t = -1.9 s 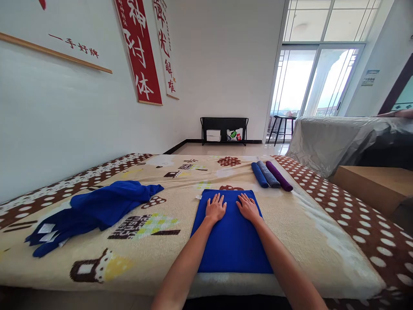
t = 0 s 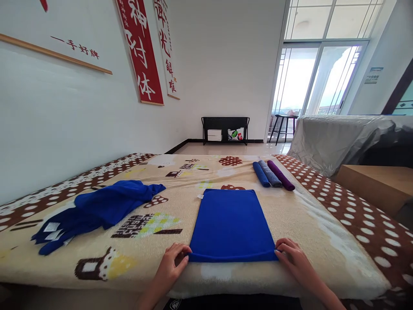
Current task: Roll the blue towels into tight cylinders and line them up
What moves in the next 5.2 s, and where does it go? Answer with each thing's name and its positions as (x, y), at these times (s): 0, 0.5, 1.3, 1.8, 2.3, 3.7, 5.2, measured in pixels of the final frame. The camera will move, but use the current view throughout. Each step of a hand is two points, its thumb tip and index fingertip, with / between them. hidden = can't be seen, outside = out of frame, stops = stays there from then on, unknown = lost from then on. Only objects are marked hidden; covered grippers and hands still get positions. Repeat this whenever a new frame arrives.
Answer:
left hand: (189, 256)/(191, 256) (186, 255)/(194, 251) (206, 268)/(223, 255) (227, 272)/(237, 251) (195, 270)/(203, 253) (186, 265)/(195, 255) (202, 255)/(210, 246)
right hand: (276, 252)/(278, 258) (277, 252)/(271, 243) (263, 272)/(257, 254) (239, 274)/(233, 253) (267, 269)/(263, 251) (280, 265)/(272, 253) (261, 263)/(252, 255)

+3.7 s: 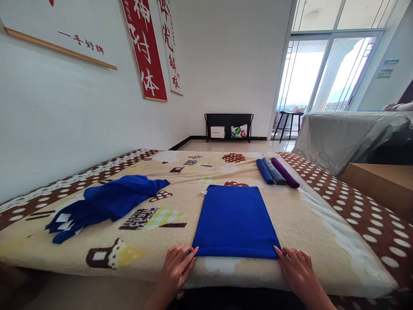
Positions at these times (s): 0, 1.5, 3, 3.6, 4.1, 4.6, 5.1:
left hand: (190, 257)/(200, 248) (206, 248)/(214, 240) (211, 252)/(219, 238) (219, 247)/(221, 230) (237, 245)/(243, 229) (198, 242)/(205, 228) (190, 254)/(201, 241)
right hand: (283, 261)/(275, 248) (264, 258)/(255, 250) (270, 256)/(261, 241) (257, 249)/(256, 231) (247, 250)/(236, 234) (276, 244)/(273, 229) (278, 257)/(272, 244)

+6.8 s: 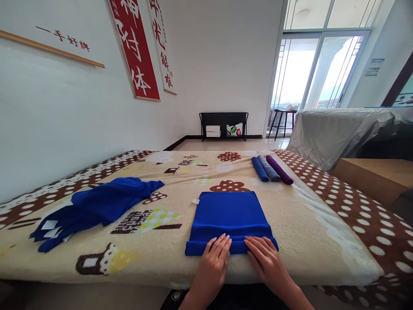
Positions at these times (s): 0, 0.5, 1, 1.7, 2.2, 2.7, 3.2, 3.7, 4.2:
left hand: (225, 255)/(234, 240) (211, 244)/(212, 231) (228, 240)/(229, 228) (234, 239)/(236, 227) (217, 235)/(219, 223) (209, 231)/(209, 220) (193, 258)/(205, 244) (192, 246)/(202, 238) (192, 246)/(202, 239)
right hand: (253, 254)/(244, 242) (258, 246)/(257, 231) (239, 241)/(235, 229) (240, 238)/(234, 230) (251, 234)/(249, 224) (258, 228)/(256, 219) (276, 251)/(264, 239) (272, 244)/(263, 236) (273, 245)/(263, 237)

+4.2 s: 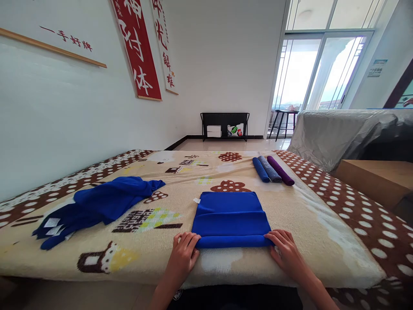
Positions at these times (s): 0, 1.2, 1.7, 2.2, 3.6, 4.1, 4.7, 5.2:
left hand: (192, 246)/(202, 239) (193, 246)/(203, 239) (193, 246)/(202, 239) (192, 248)/(202, 242) (223, 248)/(230, 239) (223, 248)/(230, 238) (222, 248)/(229, 238) (215, 243)/(219, 231)
right hand: (274, 246)/(264, 238) (274, 245)/(265, 238) (273, 245)/(264, 238) (274, 246)/(266, 242) (249, 248)/(242, 239) (249, 247)/(241, 239) (249, 247)/(241, 239) (253, 242)/(249, 231)

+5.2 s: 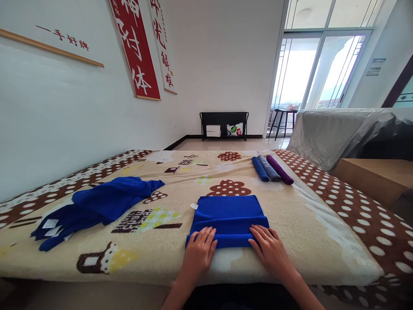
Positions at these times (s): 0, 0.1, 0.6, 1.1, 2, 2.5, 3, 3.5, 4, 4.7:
left hand: (215, 243)/(218, 231) (202, 241)/(203, 229) (228, 235)/(229, 225) (227, 236)/(229, 226) (223, 224)/(223, 215) (203, 240)/(211, 230) (199, 241)/(210, 233) (209, 242)/(219, 235) (207, 243)/(210, 228) (200, 239)/(200, 229)
right hand: (252, 241)/(249, 230) (260, 238)/(257, 228) (238, 233)/(235, 224) (245, 233)/(240, 225) (236, 221)/(237, 214) (262, 234)/(256, 225) (266, 237)/(258, 231) (260, 240)/(250, 232) (259, 245)/(253, 228) (261, 237)/(260, 227)

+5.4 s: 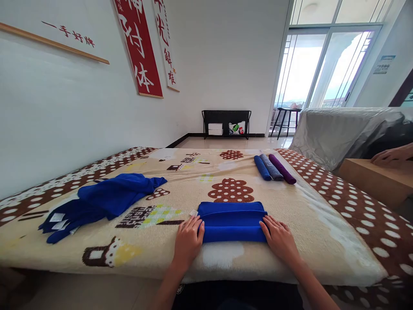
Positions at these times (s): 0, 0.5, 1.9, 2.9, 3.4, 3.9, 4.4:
left hand: (204, 225)/(205, 221) (228, 226)/(229, 220) (206, 197)/(204, 195) (208, 211)/(208, 202) (226, 217)/(226, 205) (214, 228)/(218, 218) (204, 240)/(214, 228)
right hand: (262, 224)/(261, 218) (241, 224)/(239, 218) (257, 199)/(259, 197) (258, 213)/(255, 203) (241, 215)/(238, 205) (264, 218)/(258, 212) (269, 238)/(258, 228)

